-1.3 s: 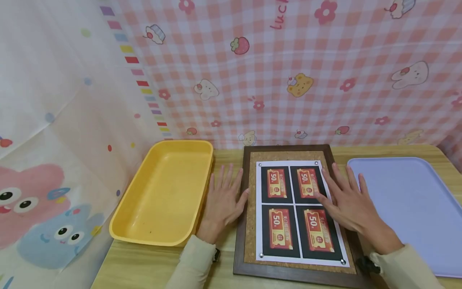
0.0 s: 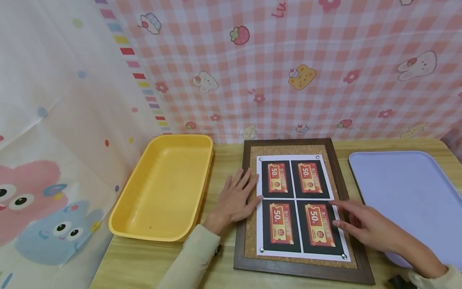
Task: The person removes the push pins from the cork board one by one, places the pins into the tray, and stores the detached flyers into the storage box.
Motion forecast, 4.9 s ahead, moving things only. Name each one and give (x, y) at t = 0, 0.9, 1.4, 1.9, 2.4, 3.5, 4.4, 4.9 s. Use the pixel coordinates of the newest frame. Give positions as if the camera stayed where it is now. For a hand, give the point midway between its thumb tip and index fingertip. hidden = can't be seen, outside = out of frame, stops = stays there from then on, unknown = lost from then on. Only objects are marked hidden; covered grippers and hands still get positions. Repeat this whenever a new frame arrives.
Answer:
left hand: (258, 183) (267, 186) unknown
right hand: (325, 209) (328, 237) (333, 245) (334, 246) (336, 247) (337, 251) stops

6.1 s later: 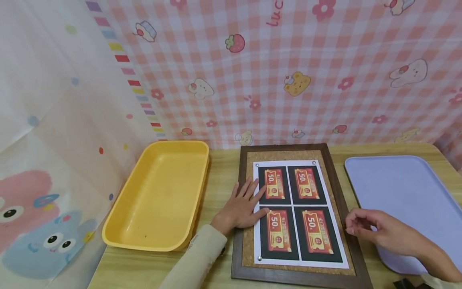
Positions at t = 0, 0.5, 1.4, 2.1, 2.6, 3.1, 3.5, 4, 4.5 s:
silver push pin: hidden (356, 204) (364, 183) (363, 177) (359, 178) stops
right hand: (343, 227) (351, 202) (359, 181) (357, 175) (353, 175) stops

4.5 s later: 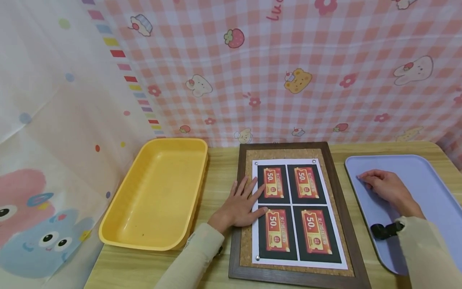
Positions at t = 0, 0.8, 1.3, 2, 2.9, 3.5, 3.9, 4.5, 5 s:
right hand: (353, 175) (353, 173) (346, 169) (316, 173) (277, 210) (262, 232) (256, 237) (252, 247) (254, 251)

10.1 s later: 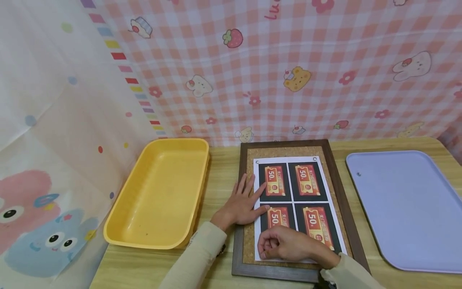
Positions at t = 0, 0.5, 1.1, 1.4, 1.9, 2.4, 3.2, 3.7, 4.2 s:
right hand: (258, 250) (257, 249) (257, 250) (256, 250) (257, 250) (261, 245) (286, 220) (302, 205) (316, 185)

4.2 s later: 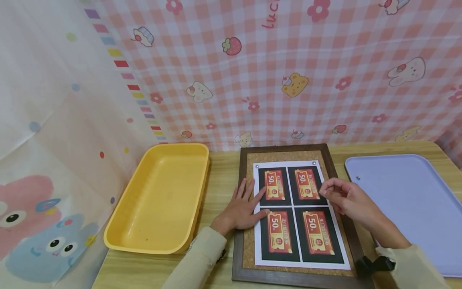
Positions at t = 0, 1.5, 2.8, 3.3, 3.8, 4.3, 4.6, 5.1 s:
right hand: (315, 188) (355, 175) stops

